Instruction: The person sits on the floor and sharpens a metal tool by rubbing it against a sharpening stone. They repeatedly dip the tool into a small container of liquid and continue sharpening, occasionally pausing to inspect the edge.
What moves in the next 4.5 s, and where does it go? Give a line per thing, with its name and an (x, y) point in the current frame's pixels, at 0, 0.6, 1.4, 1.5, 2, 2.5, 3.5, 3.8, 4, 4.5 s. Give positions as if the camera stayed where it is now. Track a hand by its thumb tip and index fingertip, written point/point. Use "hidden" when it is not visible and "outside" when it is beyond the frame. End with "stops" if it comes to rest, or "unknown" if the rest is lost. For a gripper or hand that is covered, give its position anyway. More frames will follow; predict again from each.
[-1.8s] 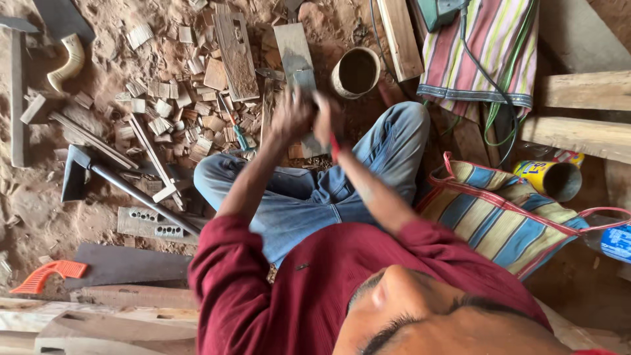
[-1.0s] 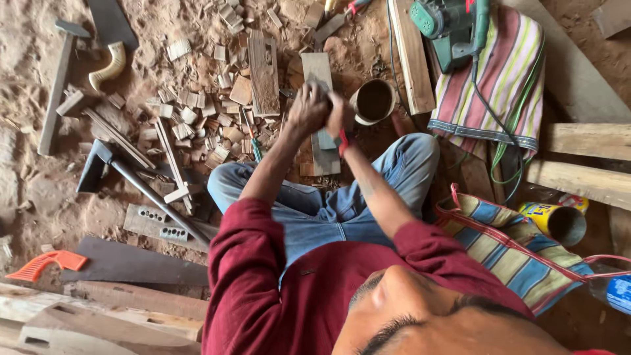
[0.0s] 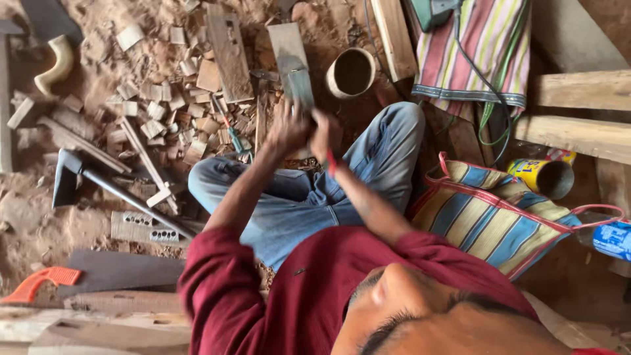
metal planer blade holder with blades: (306, 117) (301, 99) (311, 113) (303, 89) (301, 69) (300, 64) (305, 86) (301, 72) (307, 114) (308, 121)
left hand: (307, 123)/(306, 107) (305, 104)/(300, 83) (311, 108)/(307, 92) (310, 96)/(307, 80) (307, 77)/(299, 63) (311, 82)/(303, 67) (311, 96)/(308, 78) (304, 84)/(299, 67) (313, 104)/(308, 85) (308, 114)/(307, 99)

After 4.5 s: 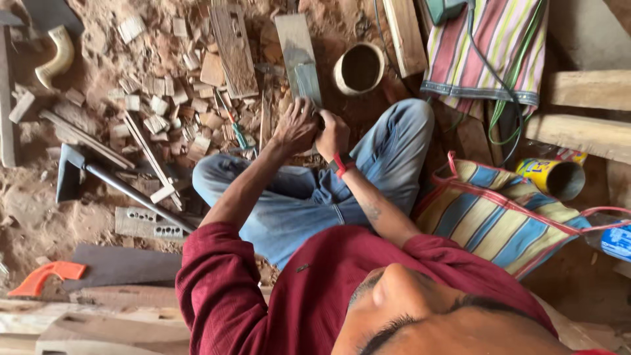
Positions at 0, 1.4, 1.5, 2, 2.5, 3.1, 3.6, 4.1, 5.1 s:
metal planer blade holder with blades: (314, 117) (303, 104) (293, 72) (293, 66) (302, 66) (314, 105) (312, 103) (306, 87) (301, 54)
left hand: (314, 110)/(313, 94) (304, 102)/(304, 79) (293, 95)/(296, 78) (297, 91)/(297, 77) (305, 81)/(299, 67) (311, 101)/(309, 88) (313, 90)/(307, 76) (312, 99)/(310, 89) (307, 77)/(303, 64)
right hand: (320, 107)/(318, 88) (309, 103)/(308, 81) (302, 87)/(299, 70) (302, 87)/(298, 68) (305, 77)/(301, 64) (306, 92)/(307, 74) (313, 94)/(313, 81) (310, 91)/(309, 78) (307, 74)/(304, 61)

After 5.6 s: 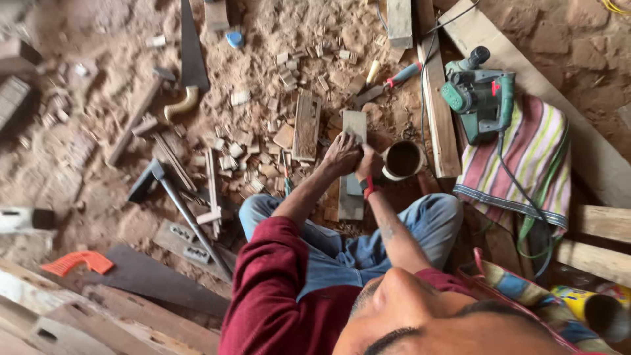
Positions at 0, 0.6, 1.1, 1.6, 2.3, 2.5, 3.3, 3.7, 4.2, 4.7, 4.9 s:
metal planer blade holder with blades: (357, 149) (355, 185) (355, 173) (353, 160) (355, 185) (356, 162) (351, 145) (356, 187) (359, 202) (361, 212) (364, 214)
left hand: (356, 164)/(355, 154) (354, 181)/(354, 170) (356, 175)/(357, 164) (354, 173)/(353, 163) (355, 187)/(355, 179) (356, 167)/(357, 156) (351, 152)/(350, 141) (328, 184)/(359, 180) (330, 193)/(365, 194) (333, 198)/(374, 204) (337, 200)/(378, 208)
right hand: (356, 157)/(355, 148) (357, 171)/(358, 159) (355, 170)/(359, 159) (352, 168)/(356, 157) (359, 183)/(359, 174) (356, 169)/(356, 160) (373, 145)/(384, 133) (364, 207)/(375, 175) (365, 219)/(377, 197) (366, 224)/(378, 205) (370, 229)/(385, 210)

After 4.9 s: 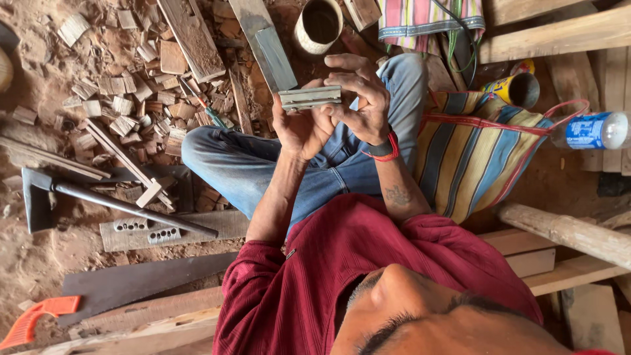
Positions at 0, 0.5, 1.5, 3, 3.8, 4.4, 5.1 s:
metal planer blade holder with blades: (310, 97) (307, 78) hidden (275, 43) (301, 59) stops
left hand: (273, 97)/(319, 83) (302, 81)/(304, 71) (320, 15)/(318, 22) (272, 52)/(268, 50) (293, 70)/(292, 50) (295, 68)/(296, 48) (296, 69)/(296, 55)
right hand: (324, 108)/(330, 79) (323, 95)/(320, 78) (340, 84)/(331, 73) (321, 69)/(322, 45) (308, 82)/(302, 45) (309, 82)/(301, 40) (314, 58)/(311, 44)

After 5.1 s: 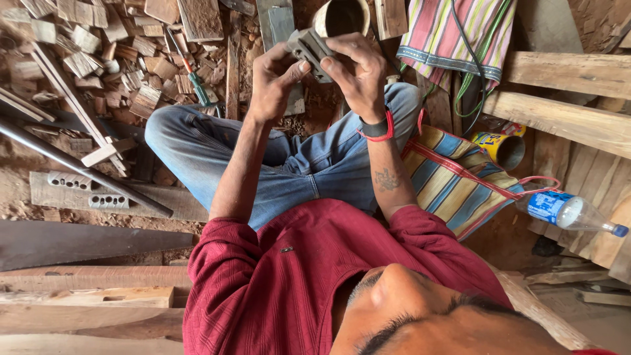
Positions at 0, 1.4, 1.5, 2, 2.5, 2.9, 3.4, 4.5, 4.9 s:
metal planer blade holder with blades: (314, 54) (277, 68) (275, 65) (269, 46) (273, 68) (271, 56) (278, 75) (274, 26) (273, 47)
left hand: (304, 66)/(308, 50) (283, 72)/(289, 56) (283, 63)/(284, 48) (268, 40)/(280, 40) (278, 49)/(283, 39) (275, 35)/(282, 34) (282, 48)/(286, 37) (283, 30)/(285, 18) (272, 44)/(271, 23)
right hand: (326, 61)/(327, 44) (295, 82)/(286, 63) (292, 65)/(279, 47) (286, 58)/(279, 35) (290, 53)/(276, 34) (293, 57)/(275, 35) (296, 64)/(281, 45) (295, 48)/(281, 30) (297, 53)/(282, 35)

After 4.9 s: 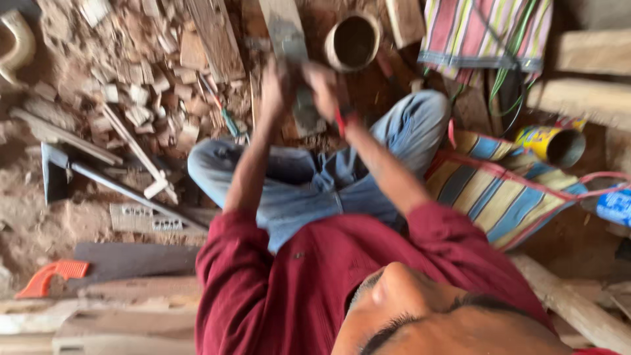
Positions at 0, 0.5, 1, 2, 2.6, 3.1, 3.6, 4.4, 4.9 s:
metal planer blade holder with blades: (293, 72) (291, 56) (292, 56) (292, 40) (305, 88) (303, 83) (299, 87) (294, 83) (296, 98)
left hand: (292, 69)/(288, 50) (300, 57)/(298, 44) (301, 55)/(300, 41) (312, 49)/(304, 40) (313, 71)/(309, 60) (308, 66)/(303, 57) (307, 74)/(308, 64) (303, 72)/(303, 70) (294, 77)/(290, 60)
right hand: (315, 75)/(299, 61) (313, 72)/(298, 57) (308, 70)/(295, 56) (309, 65)/(298, 49) (315, 73)/(303, 60) (303, 66)/(297, 50) (311, 77)/(301, 64) (309, 77)/(296, 60) (305, 77)/(296, 57)

